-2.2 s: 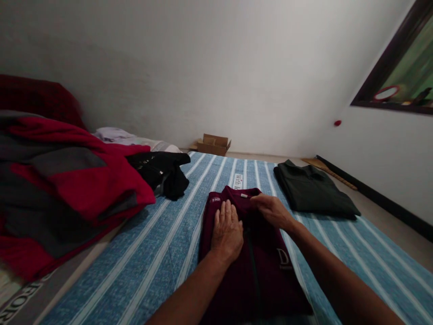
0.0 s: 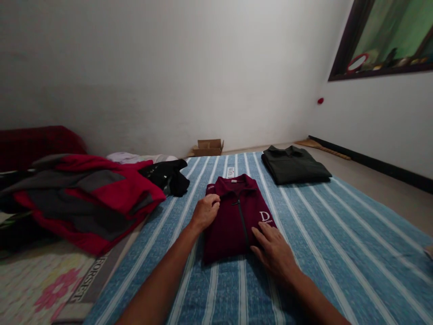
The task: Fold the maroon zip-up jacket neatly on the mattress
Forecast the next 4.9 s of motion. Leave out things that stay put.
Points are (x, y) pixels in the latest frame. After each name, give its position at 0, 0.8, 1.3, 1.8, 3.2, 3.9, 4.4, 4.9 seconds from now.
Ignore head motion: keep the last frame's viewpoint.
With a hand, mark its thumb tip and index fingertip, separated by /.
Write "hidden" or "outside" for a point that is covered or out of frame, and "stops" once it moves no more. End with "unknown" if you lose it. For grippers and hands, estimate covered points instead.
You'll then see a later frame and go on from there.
left hand: (217, 202)/(221, 203) (231, 218)/(226, 208) (238, 213)/(232, 205) (240, 214)/(234, 205) (207, 209)/(208, 210) (206, 207)/(205, 205) (255, 214)/(252, 204) (256, 214)/(253, 204)
right hand: (256, 246)/(252, 230) (238, 255)/(232, 234) (269, 203)/(267, 206) (263, 203)/(265, 207) (262, 200)/(262, 203) (266, 201)/(267, 205) (266, 201)/(266, 205) (266, 216)/(270, 223)

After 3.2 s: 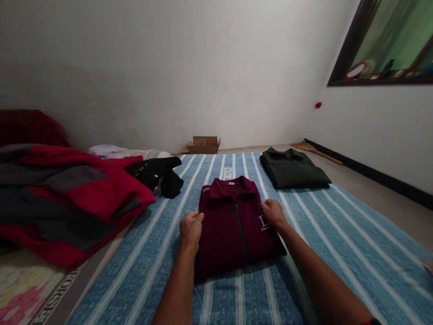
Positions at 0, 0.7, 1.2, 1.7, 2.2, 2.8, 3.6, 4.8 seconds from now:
left hand: (203, 214)/(204, 215) (202, 213)/(200, 210) (255, 221)/(251, 210) (256, 221)/(252, 210) (230, 233)/(231, 220) (199, 239)/(199, 232) (203, 239)/(204, 236) (213, 246)/(205, 233)
right hand: (262, 205)/(261, 209) (265, 207)/(265, 211) (265, 207)/(265, 211) (266, 223)/(269, 231) (268, 224)/(273, 232) (269, 225)/(273, 235) (271, 227)/(275, 238) (274, 229)/(277, 240)

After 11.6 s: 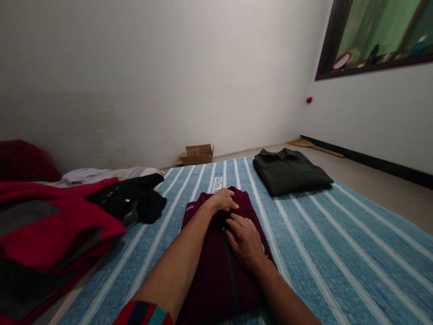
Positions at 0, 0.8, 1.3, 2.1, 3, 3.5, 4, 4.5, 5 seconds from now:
right hand: (229, 232)/(224, 223) (232, 229)/(229, 217) (231, 230)/(227, 217) (232, 229)/(227, 217) (236, 227)/(230, 217) stops

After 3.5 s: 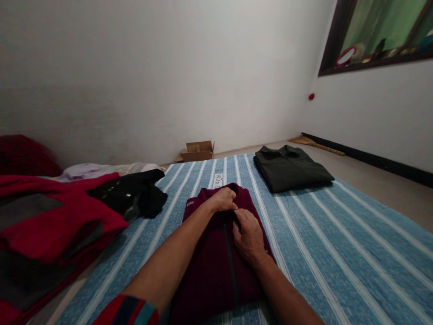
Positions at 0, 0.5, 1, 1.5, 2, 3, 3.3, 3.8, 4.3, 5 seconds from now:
left hand: (234, 209)/(230, 204) (235, 209)/(230, 211) (236, 209)/(231, 212) (233, 211)/(228, 215) (234, 210)/(228, 213) (233, 212)/(228, 216) (234, 212)/(227, 216) (231, 214)/(227, 218) (229, 216)/(227, 218) (230, 211)/(227, 214)

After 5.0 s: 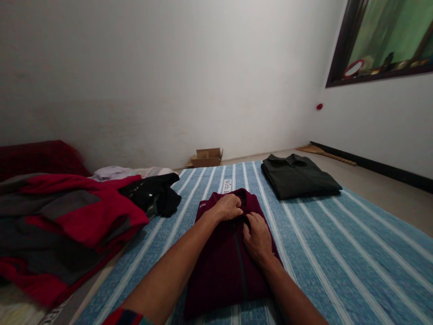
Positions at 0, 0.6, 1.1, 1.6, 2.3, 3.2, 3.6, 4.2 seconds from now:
left hand: (239, 212)/(236, 215) (228, 226)/(229, 227) (206, 257)/(211, 256) (191, 255)/(191, 247) (193, 256)/(191, 251) stops
right hand: (247, 224)/(244, 218) (249, 225)/(247, 212) (256, 227)/(254, 215) (275, 233)/(277, 228) (271, 233)/(271, 235) (270, 234)/(268, 238) stops

